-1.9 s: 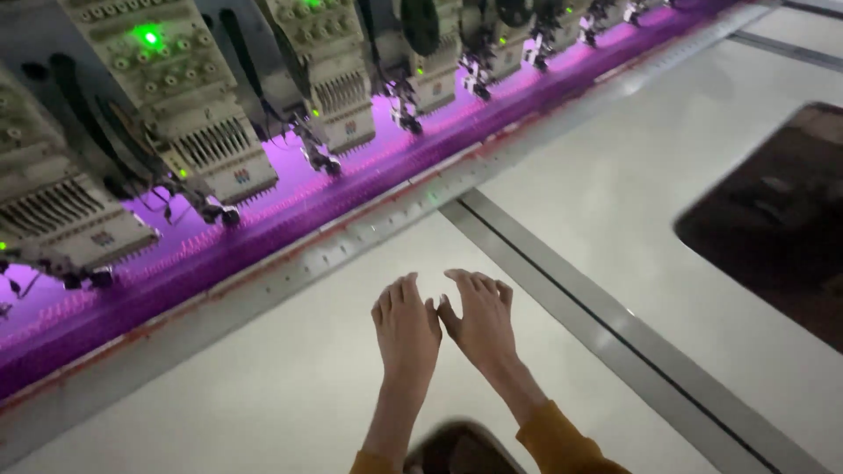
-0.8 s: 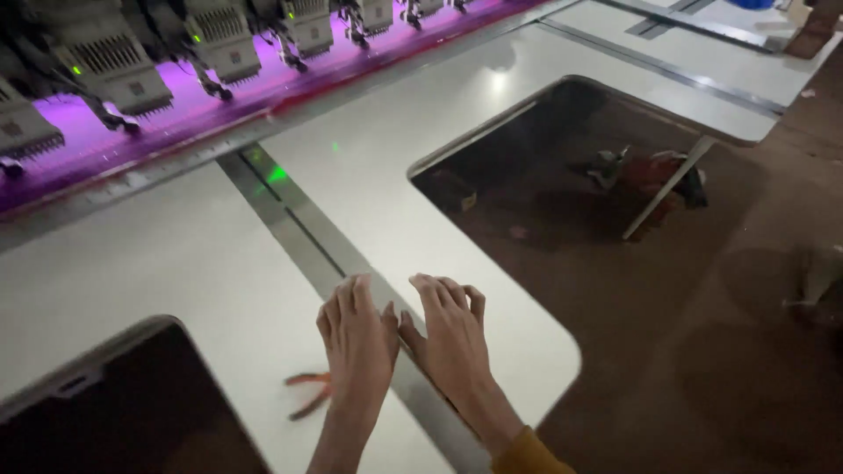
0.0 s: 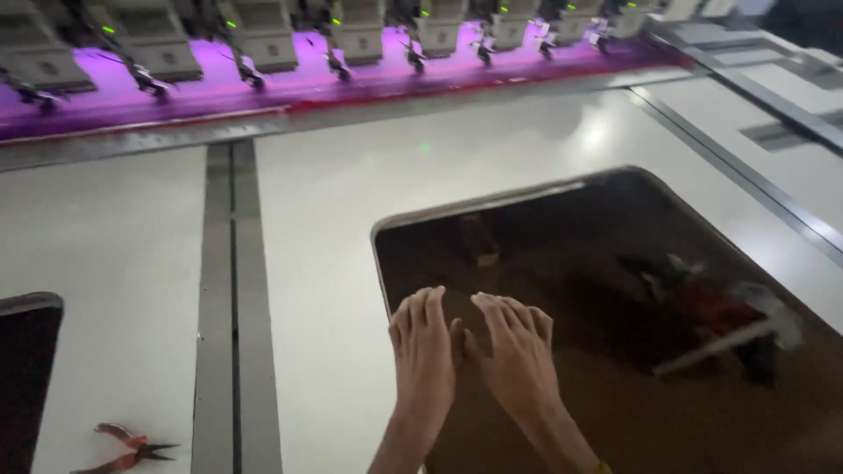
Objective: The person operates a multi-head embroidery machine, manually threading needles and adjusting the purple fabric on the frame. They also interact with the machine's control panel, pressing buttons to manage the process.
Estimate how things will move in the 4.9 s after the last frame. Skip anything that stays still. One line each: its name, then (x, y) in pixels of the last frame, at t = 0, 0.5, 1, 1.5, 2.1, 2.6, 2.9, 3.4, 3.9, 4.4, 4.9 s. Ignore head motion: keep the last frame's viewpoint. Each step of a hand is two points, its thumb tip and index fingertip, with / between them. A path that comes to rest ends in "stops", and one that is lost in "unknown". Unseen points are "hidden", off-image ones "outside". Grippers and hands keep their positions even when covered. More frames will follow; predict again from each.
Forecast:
left hand: (453, 326)/(441, 290) (435, 262)/(420, 239) (382, 195)/(364, 181) (321, 166)/(314, 164) (273, 140)/(273, 140) (286, 141)/(283, 141) (288, 142)/(284, 143) (290, 138)/(285, 143) (290, 140)/(285, 146) (268, 135)/(263, 130) (277, 148)/(269, 151)
right hand: (465, 335)/(476, 301) (445, 267)/(444, 242) (386, 197)/(384, 184) (330, 163)/(333, 153) (320, 156)/(320, 154) (319, 122)/(324, 128) (314, 121)/(317, 124) (316, 118)/(317, 120) (320, 121)/(326, 128) stops

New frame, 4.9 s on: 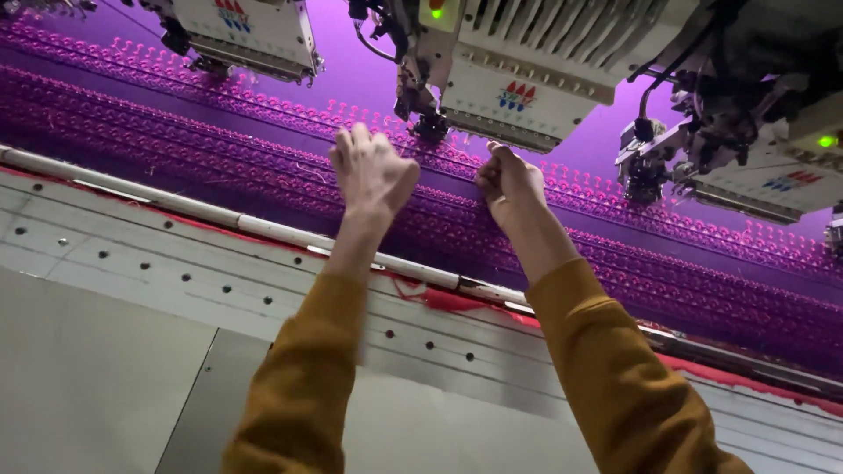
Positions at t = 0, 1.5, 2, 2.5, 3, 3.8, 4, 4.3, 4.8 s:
thin pink embroidery thread: hidden (400, 153) (397, 156) (400, 153) (401, 154) (398, 159) (400, 159) (401, 156) (428, 172)
left hand: (399, 168)/(388, 161) (394, 177)/(388, 188) (394, 182)/(385, 190) (391, 181)/(383, 188) (390, 181)/(382, 188) (382, 186)/(373, 191) (383, 187)/(375, 190) (380, 187)/(369, 191) (431, 196)/(435, 200)
right hand: (492, 146)/(494, 161) (482, 146)/(487, 158) (484, 153)/(487, 168) (482, 144)/(483, 154) (482, 149)/(484, 166) (483, 143)/(487, 160) (486, 145)/(495, 158) (485, 145)/(497, 157) (470, 225)/(468, 214)

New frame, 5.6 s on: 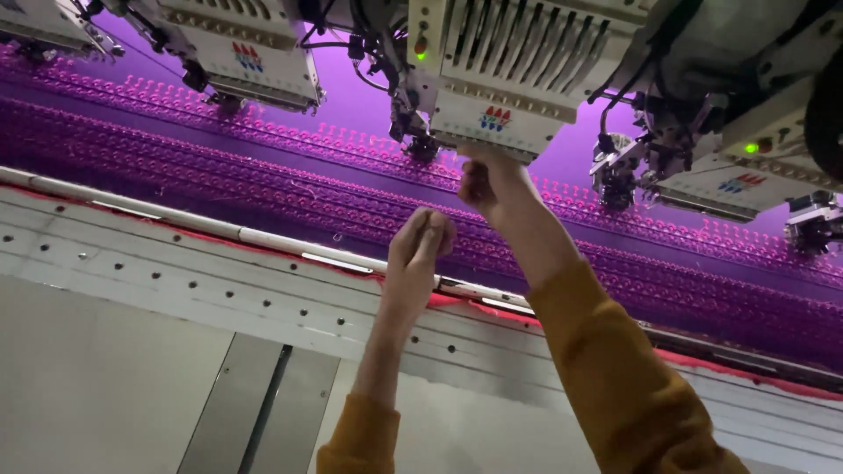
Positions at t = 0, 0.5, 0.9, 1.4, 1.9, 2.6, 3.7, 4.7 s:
left hand: (435, 218)/(455, 236) (437, 208)/(453, 224) (563, 226)/(554, 229) (539, 189)/(542, 181) (536, 196)/(535, 188) (580, 320)/(574, 317) (585, 276)/(577, 280) (631, 196)/(633, 188)
right hand: (460, 149)/(466, 156) (459, 173)/(458, 168) (594, 262)/(586, 253) (551, 265)/(546, 250) (551, 265)/(544, 249) (586, 210)/(565, 211) (630, 269)/(622, 253) (628, 297)/(623, 290)

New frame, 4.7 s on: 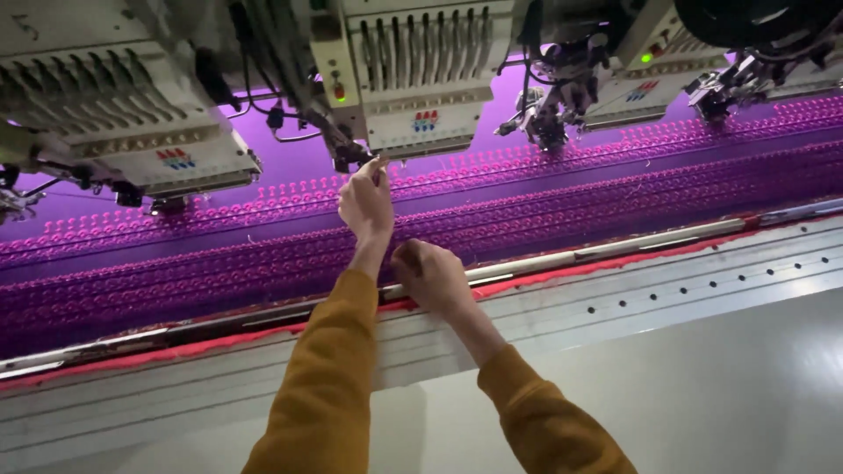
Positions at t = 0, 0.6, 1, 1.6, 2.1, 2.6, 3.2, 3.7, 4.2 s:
left hand: (381, 171)/(384, 164) (385, 166)/(384, 164) (398, 196)/(396, 196) (375, 230)/(377, 233) (294, 224)/(292, 225) (298, 238)/(302, 232) outside (238, 393)/(265, 392) (331, 142)/(338, 148)
right hand: (391, 263)/(397, 256) (397, 260)/(400, 254) (402, 250)/(402, 242) (355, 153)/(356, 163) (345, 148)/(343, 155) (299, 182)/(297, 176) outside outside (360, 200)/(364, 198)

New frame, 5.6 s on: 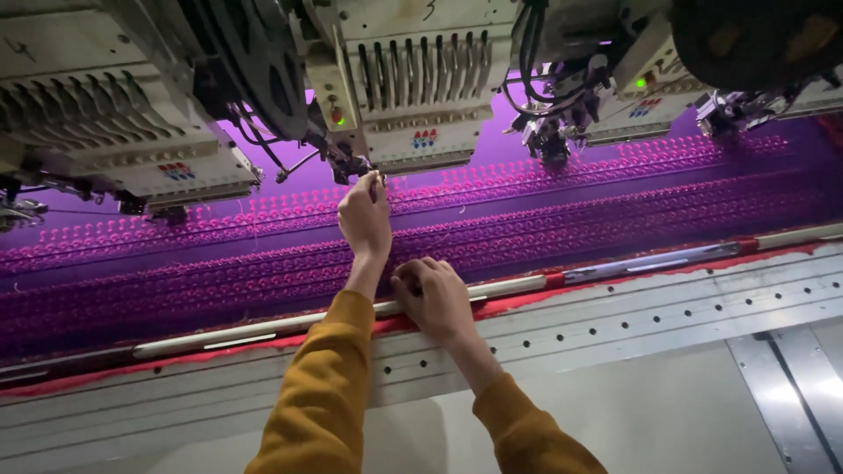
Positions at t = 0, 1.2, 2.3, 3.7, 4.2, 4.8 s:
left hand: (377, 183)/(378, 177) (392, 250)/(394, 246) (346, 301)/(350, 290) (655, 143)/(647, 144) (655, 154)/(651, 154) (661, 140)/(655, 145)
right hand: (391, 283)/(398, 275) (403, 228)/(403, 237) (362, 253)/(312, 277) (693, 178)/(686, 179) (714, 174)/(704, 175) (721, 169)/(710, 172)

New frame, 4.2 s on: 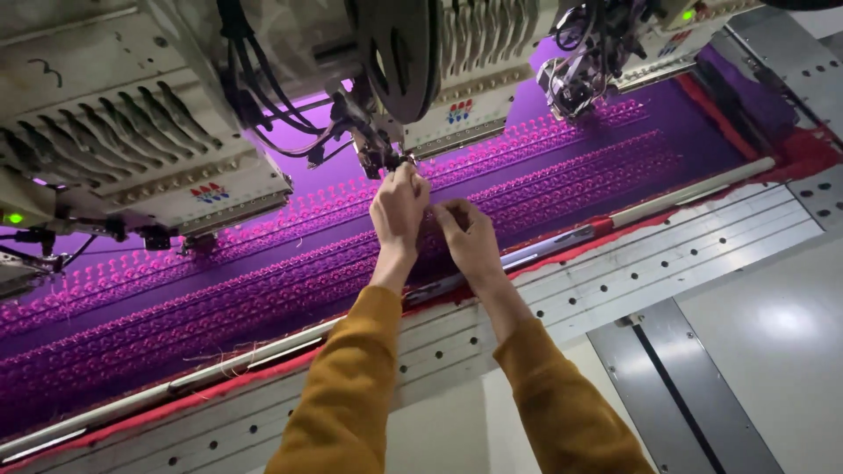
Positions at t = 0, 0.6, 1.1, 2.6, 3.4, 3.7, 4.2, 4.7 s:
left hand: (416, 179)/(411, 179) (418, 162)/(417, 167) (424, 164)/(417, 167) (372, 302)/(378, 289) (209, 371)/(200, 375) (348, 304)/(359, 296) (612, 184)/(609, 206) (656, 98)/(653, 105)
right hand: (436, 211)/(433, 211) (436, 206)/(431, 209) (446, 206)/(440, 212) (389, 188)/(380, 192) (355, 313)/(336, 308) (405, 278)/(381, 271) (655, 181)/(642, 168) (667, 147)/(660, 142)

